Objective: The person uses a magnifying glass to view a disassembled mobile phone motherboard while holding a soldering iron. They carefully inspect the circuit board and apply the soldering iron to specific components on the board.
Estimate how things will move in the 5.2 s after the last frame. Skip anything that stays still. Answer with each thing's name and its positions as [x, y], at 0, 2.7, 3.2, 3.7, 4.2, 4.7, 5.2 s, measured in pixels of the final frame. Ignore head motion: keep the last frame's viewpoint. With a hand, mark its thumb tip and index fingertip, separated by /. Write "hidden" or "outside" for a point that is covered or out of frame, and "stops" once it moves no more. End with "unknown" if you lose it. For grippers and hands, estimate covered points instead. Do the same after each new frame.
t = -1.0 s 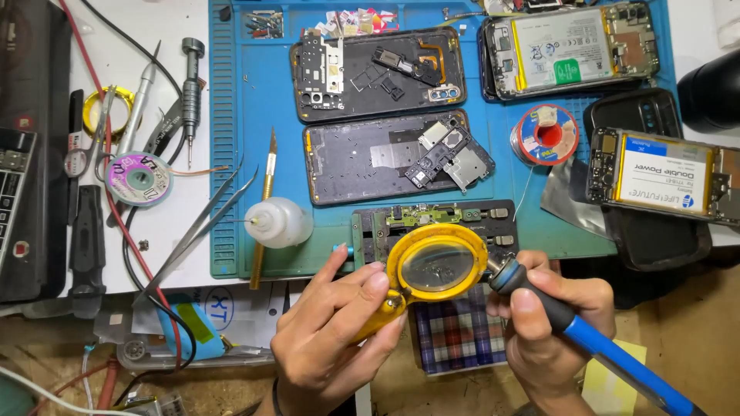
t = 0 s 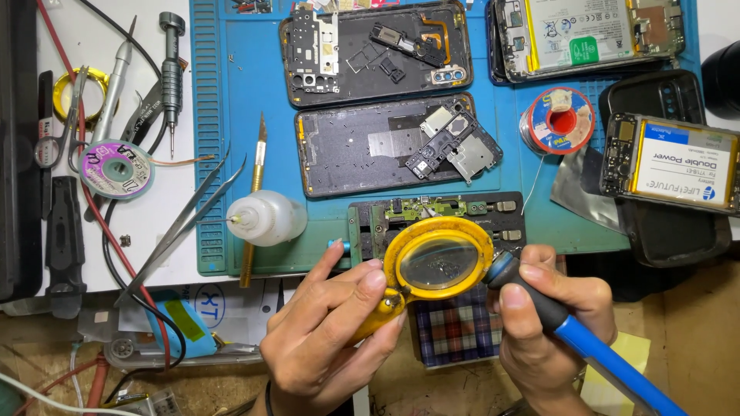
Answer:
yellow folding magnifying glass: [416, 275] [410, 326] [406, 379] [386, 401] [371, 361] outside outside
blue and black soldering iron: [557, 318] hidden hidden hidden outside outside outside
left hand: [397, 305]/[375, 276] [405, 356]/[371, 352] [398, 388]/[350, 406] [381, 411]/outside [365, 387]/[310, 386] outside outside

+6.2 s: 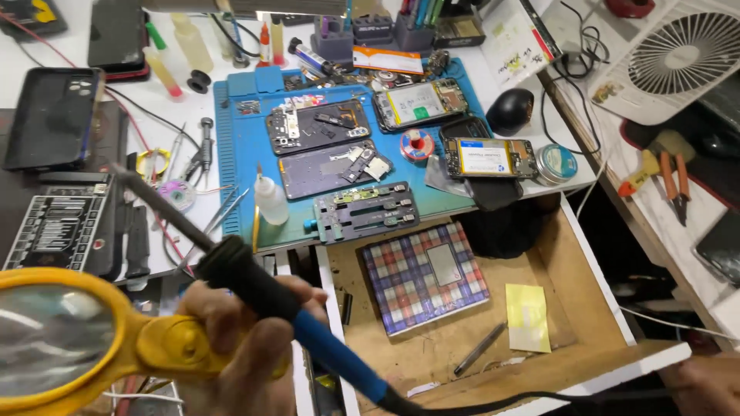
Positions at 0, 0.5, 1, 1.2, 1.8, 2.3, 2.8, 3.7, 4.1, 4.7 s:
yellow folding magnifying glass: [98, 341] [230, 275] [182, 273] [260, 258] [335, 276] [303, 186] [345, 215] [347, 219] [325, 218] [346, 222]
blue and black soldering iron: [266, 295] [355, 272] [312, 289] [362, 289] [389, 308] [416, 241] [396, 261] [408, 267] [407, 231] [401, 244]
left hand: [277, 329]/[232, 323] [366, 291]/[313, 291] [319, 307]/[266, 311] [371, 301]/[320, 303] [385, 316]/[349, 319] [315, 224]/[302, 220] [343, 244]/[324, 215] [337, 246]/[320, 221] [324, 247]/[298, 225] [330, 251]/[322, 227]

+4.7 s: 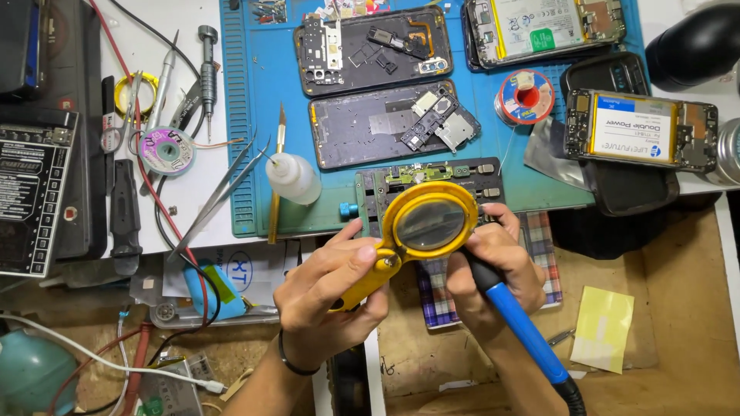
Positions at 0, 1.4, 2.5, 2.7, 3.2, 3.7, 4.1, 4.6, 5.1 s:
yellow folding magnifying glass: [407, 240] [389, 245] [407, 241] [409, 238] [388, 216] [405, 225] [400, 219] stops
blue and black soldering iron: [489, 285] [515, 315] [525, 298] [517, 298] [511, 300] [502, 292] [492, 285] [500, 283] [494, 284]
left hand: [376, 275]/[371, 255] [372, 283]/[347, 255] [375, 265]/[378, 294] [373, 263]/[388, 276] [389, 262]/[370, 221] [389, 253]/[378, 217] [385, 248]/[372, 212] stops
right hand: [453, 276]/[470, 251] [489, 288]/[491, 281] [497, 277]/[502, 263] [490, 277]/[494, 263] [482, 276]/[485, 264] [474, 272]/[482, 262] [466, 266]/[473, 256] [475, 261]/[479, 250] [468, 257]/[470, 248]

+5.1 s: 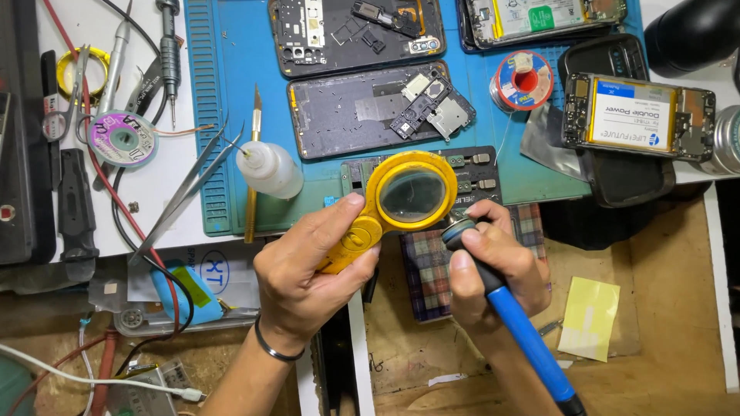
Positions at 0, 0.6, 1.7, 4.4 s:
blue and black soldering iron: [491, 283] [477, 285] [476, 278] [570, 297]
right hand: [464, 253]/[466, 243] [451, 254]/[455, 245] [448, 248]/[450, 238] [548, 273]/[570, 243]

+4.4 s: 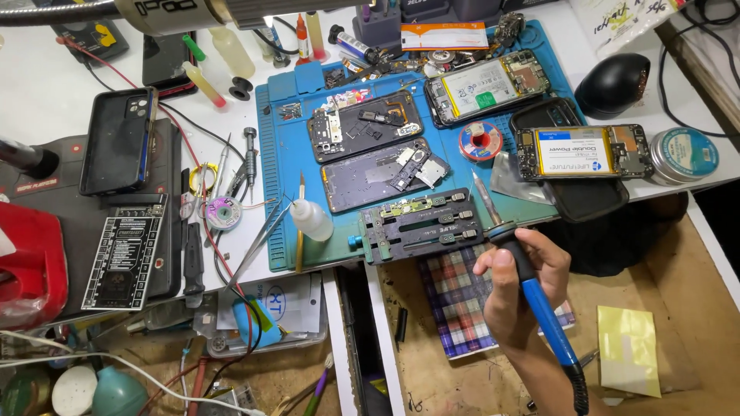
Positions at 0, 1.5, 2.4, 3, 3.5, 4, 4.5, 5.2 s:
yellow folding magnifying glass: hidden outside [371, 239] [375, 248] [373, 250] [365, 247] [377, 248] [375, 240]
blue and black soldering iron: [524, 272] [528, 281] [541, 264] [541, 256] [539, 258] [519, 264] [536, 278] [525, 273]
right hand: [503, 255]/[518, 235] [504, 260]/[524, 245] [521, 242]/[524, 229] [517, 241]/[532, 220] [517, 244]/[529, 210] [492, 251]/[505, 227] [509, 252]/[527, 238] [498, 255]/[516, 236]

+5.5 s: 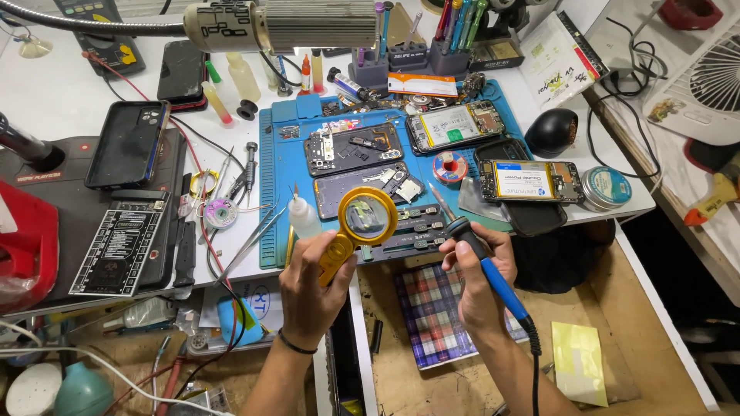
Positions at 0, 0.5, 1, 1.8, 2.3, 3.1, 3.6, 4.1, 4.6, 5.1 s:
blue and black soldering iron: [483, 261] [494, 255] [497, 252] [505, 259] [509, 254] [506, 255] [501, 255] [485, 254] [505, 250] [503, 249]
right hand: [462, 244]/[470, 229] [479, 238]/[478, 226] [478, 239]/[482, 220] [485, 242]/[492, 235] [499, 233]/[498, 245] [498, 234]/[495, 249] [489, 237]/[488, 232] [466, 242]/[471, 235] [505, 236]/[508, 254] [502, 231]/[501, 252]

